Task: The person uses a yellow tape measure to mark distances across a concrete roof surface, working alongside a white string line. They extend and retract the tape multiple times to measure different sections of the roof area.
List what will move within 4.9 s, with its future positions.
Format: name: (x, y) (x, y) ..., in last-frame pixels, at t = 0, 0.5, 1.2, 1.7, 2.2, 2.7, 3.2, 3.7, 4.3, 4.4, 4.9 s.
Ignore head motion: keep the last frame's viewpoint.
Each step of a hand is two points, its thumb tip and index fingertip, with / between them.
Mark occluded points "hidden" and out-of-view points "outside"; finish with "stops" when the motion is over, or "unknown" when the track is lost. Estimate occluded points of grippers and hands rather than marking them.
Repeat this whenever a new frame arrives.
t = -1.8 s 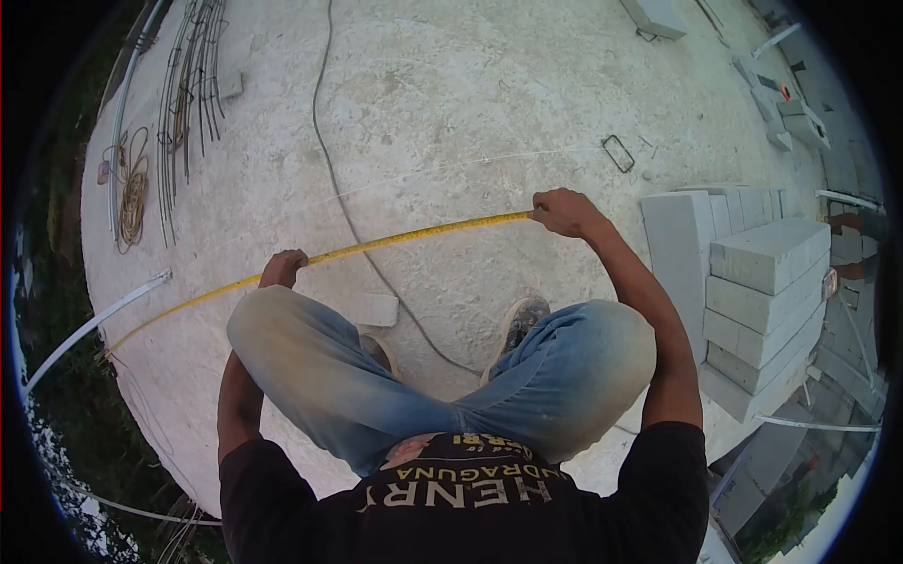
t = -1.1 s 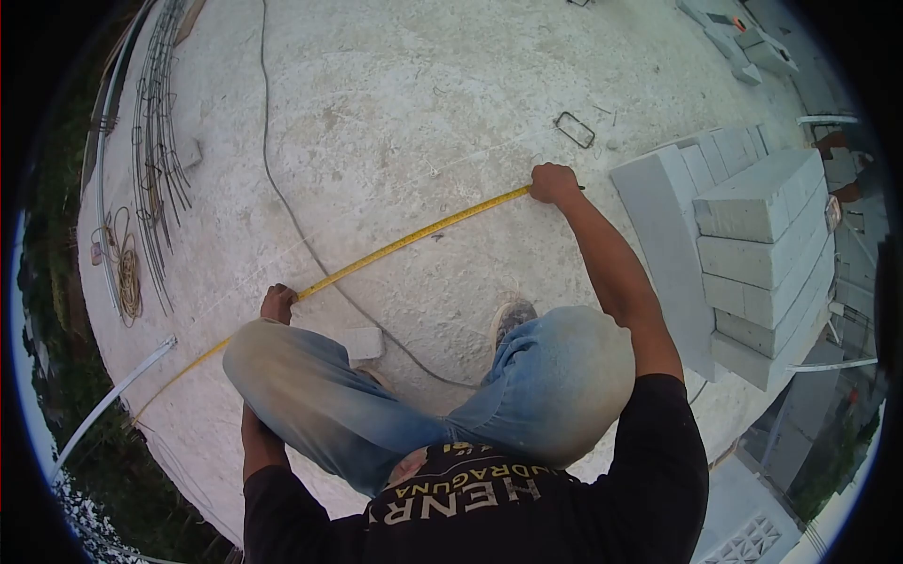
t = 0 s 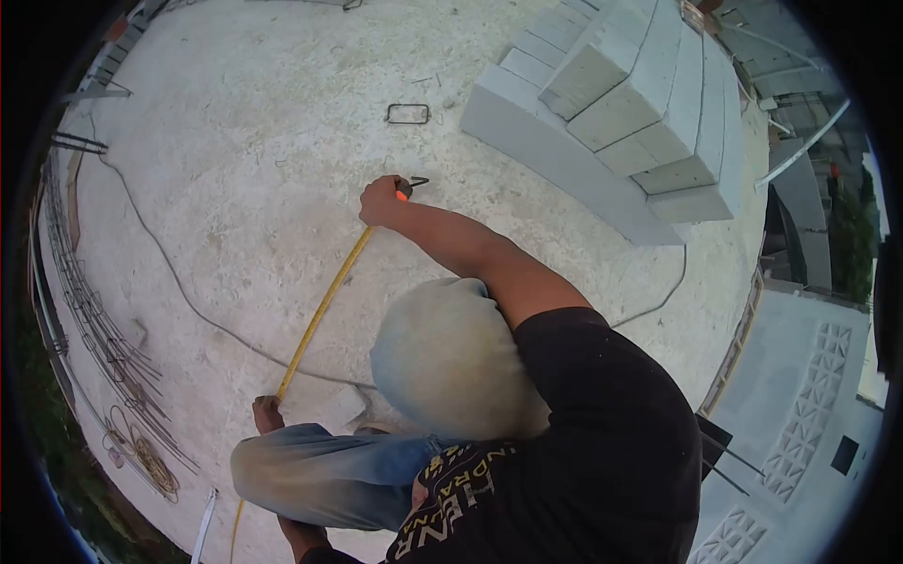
orange and black tape measure with yellow blade: (397, 192) (400, 194) (392, 213) (406, 219) (386, 302) (368, 315) (367, 319) (417, 289) (425, 298) (397, 311) (372, 275)
left hand: (275, 404)/(274, 398) (275, 406)/(276, 403) (281, 416)/(279, 414) (287, 413)/(283, 410) (284, 470)/(279, 466) (276, 477)/(269, 474) (263, 491)/(256, 490) (294, 469)/(288, 466) (292, 385)/(285, 384) (292, 372)/(281, 371) (346, 308)/(339, 270)
right hand: (375, 213)/(384, 205) (369, 214)/(381, 207) (374, 225)/(393, 211) (392, 230)/(411, 216) (372, 315)/(379, 296) (357, 336)/(364, 319) (355, 342)/(359, 327) (411, 307)/(420, 290) (419, 310)/(424, 301) (387, 319)/(392, 310) (364, 276)/(365, 273)

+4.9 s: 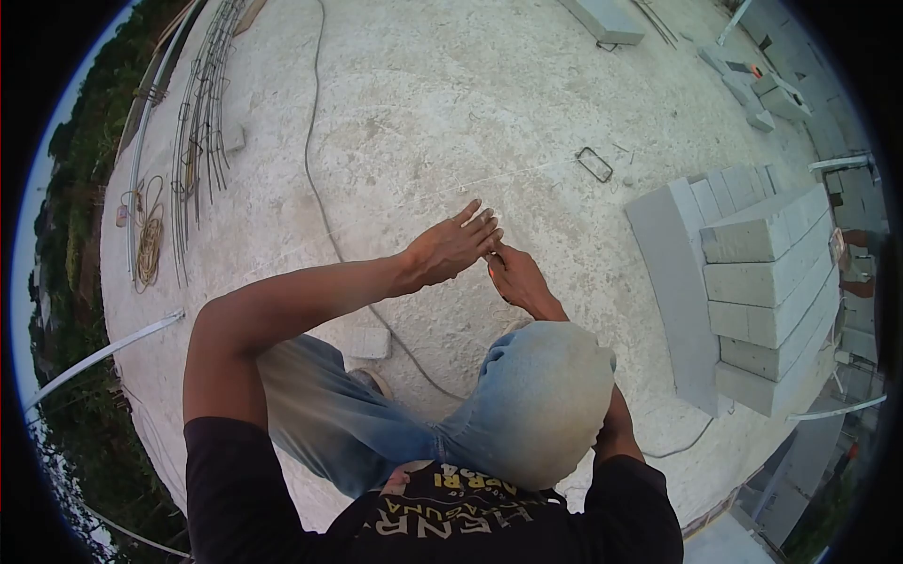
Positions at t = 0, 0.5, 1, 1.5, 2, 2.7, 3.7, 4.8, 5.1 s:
orange and black tape measure with yellow blade: (499, 259) (519, 193) (513, 191) (526, 215) (516, 183) (532, 219) (555, 275) (800, 262) (801, 274)
left hand: (460, 267)/(482, 234) (395, 302)/(403, 269) (398, 308)/(402, 280) (397, 310)/(397, 281) (404, 305)/(400, 277) (399, 302)/(396, 280) (395, 304)/(394, 274) outside/(234, 550) outside
right hand: (492, 255)/(490, 253) (511, 192)/(510, 189) (511, 194)/(504, 191) (521, 216)/(514, 215) (513, 185)/(506, 184) (526, 222)/(521, 222) (547, 270)/(545, 272) (781, 269)/(799, 244) (765, 335)/(789, 294)

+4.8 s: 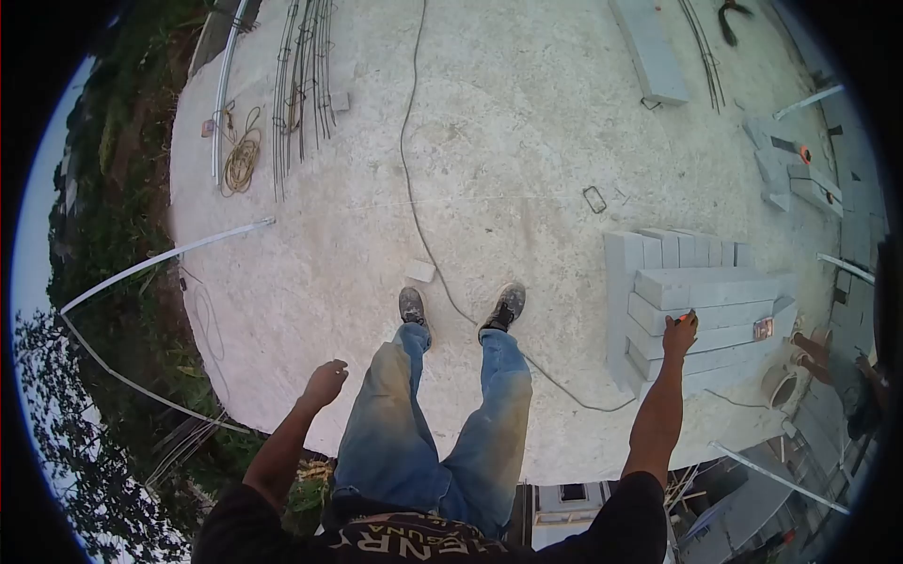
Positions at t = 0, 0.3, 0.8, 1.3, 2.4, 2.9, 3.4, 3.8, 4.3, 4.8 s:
left hand: (346, 372)/(346, 366) (344, 445)/(344, 442) (339, 474)/(357, 454) (323, 492)/(336, 457) (270, 455)/(280, 465) unknown
right hand: (666, 317)/(692, 310) (620, 343)/(656, 332) (453, 468)/(511, 429) (419, 475)/(479, 443) (514, 472)/(519, 463) (491, 468)/(500, 466) (507, 469)/(508, 466) (545, 465)/(547, 462) (511, 471)/(517, 467) (563, 444)/(560, 442)

